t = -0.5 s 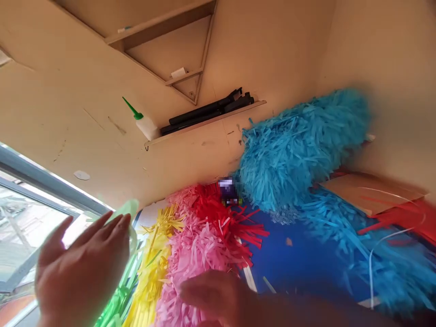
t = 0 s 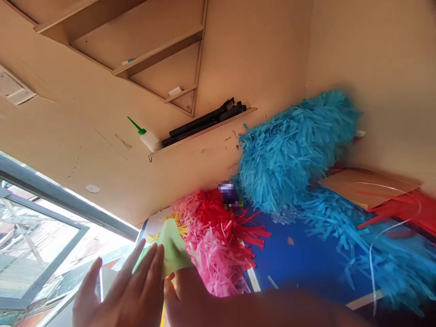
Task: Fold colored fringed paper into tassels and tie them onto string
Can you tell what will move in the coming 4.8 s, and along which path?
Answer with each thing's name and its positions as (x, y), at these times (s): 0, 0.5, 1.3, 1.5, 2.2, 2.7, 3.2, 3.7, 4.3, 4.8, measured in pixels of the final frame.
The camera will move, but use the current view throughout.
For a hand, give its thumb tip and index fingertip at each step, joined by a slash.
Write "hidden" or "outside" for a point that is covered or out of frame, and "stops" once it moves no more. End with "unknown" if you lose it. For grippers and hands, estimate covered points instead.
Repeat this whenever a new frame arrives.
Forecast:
light green fringed paper: (167, 247) (216, 254) (276, 262) (280, 263) (276, 258) (277, 261) (276, 262) (280, 259) (276, 258) (275, 259)

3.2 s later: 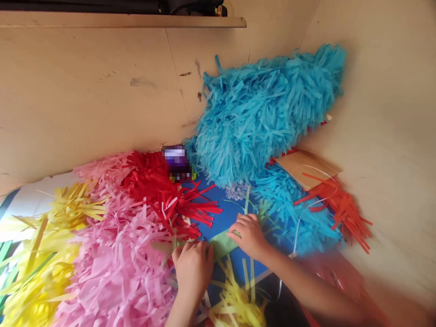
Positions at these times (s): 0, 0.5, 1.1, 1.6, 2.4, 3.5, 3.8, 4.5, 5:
left hand: (208, 243)/(207, 253) (211, 247)/(217, 245) (212, 253)/(216, 251) (205, 246)/(207, 252) (208, 247)/(214, 248) (205, 246)/(206, 249) (205, 244)/(204, 249) (213, 242)/(214, 247) (209, 241)/(211, 244)
right hand: (227, 231)/(232, 234) (234, 226)/(235, 220) (232, 240)/(235, 244) (233, 231)/(238, 233) (229, 233)/(230, 234) (233, 231)/(237, 232) (233, 228)/(239, 230) (228, 230)/(233, 233) (227, 232)/(230, 235)

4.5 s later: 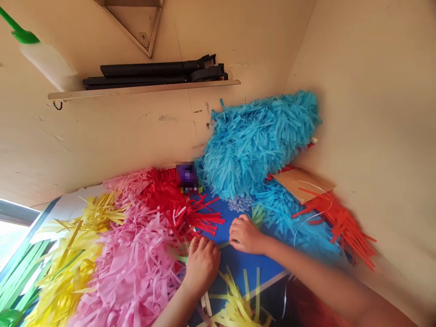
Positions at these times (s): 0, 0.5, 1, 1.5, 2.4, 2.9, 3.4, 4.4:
light green fringed paper: (223, 244) (224, 244) (224, 244) (224, 243) (229, 276) (225, 288) (210, 278) (224, 293)
left hand: (217, 248)/(217, 253) (213, 247)/(215, 250) (209, 246)/(210, 249) (219, 250)/(223, 247) (210, 259)/(213, 261) (212, 270)/(216, 263) (199, 256)/(200, 262) (217, 267)/(220, 269)
right hand: (230, 238)/(235, 242) (230, 240)/(232, 244) (236, 236)/(238, 238) (230, 239)/(230, 243) (214, 263)/(218, 261) (209, 262)/(214, 264) (248, 208)/(246, 209) (223, 261)/(222, 263)

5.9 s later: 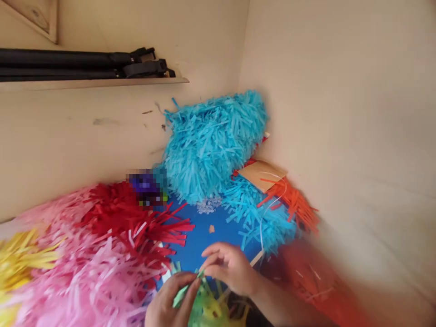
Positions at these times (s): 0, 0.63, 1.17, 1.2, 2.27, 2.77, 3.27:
light green fringed paper: (201, 298) (206, 303) (216, 279) (217, 278) hidden (206, 306) (199, 320)
white string: (266, 211) (266, 211) (266, 211) (266, 211) hidden (239, 236) (229, 261)
right hand: (202, 273)/(199, 262) (205, 267)/(199, 272) (221, 251)/(212, 253) (222, 251)/(212, 253) unknown

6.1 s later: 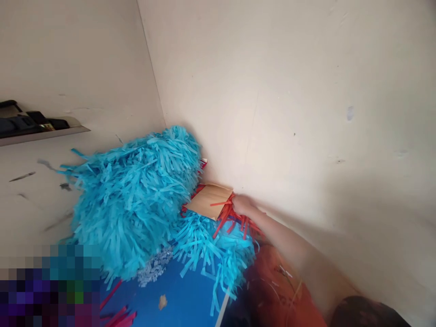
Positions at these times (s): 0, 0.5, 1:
orange fringed paper: (235, 215) (238, 209) (225, 238)
right hand: (228, 203)/(231, 203) (235, 187)/(237, 187) (228, 201)/(224, 201)

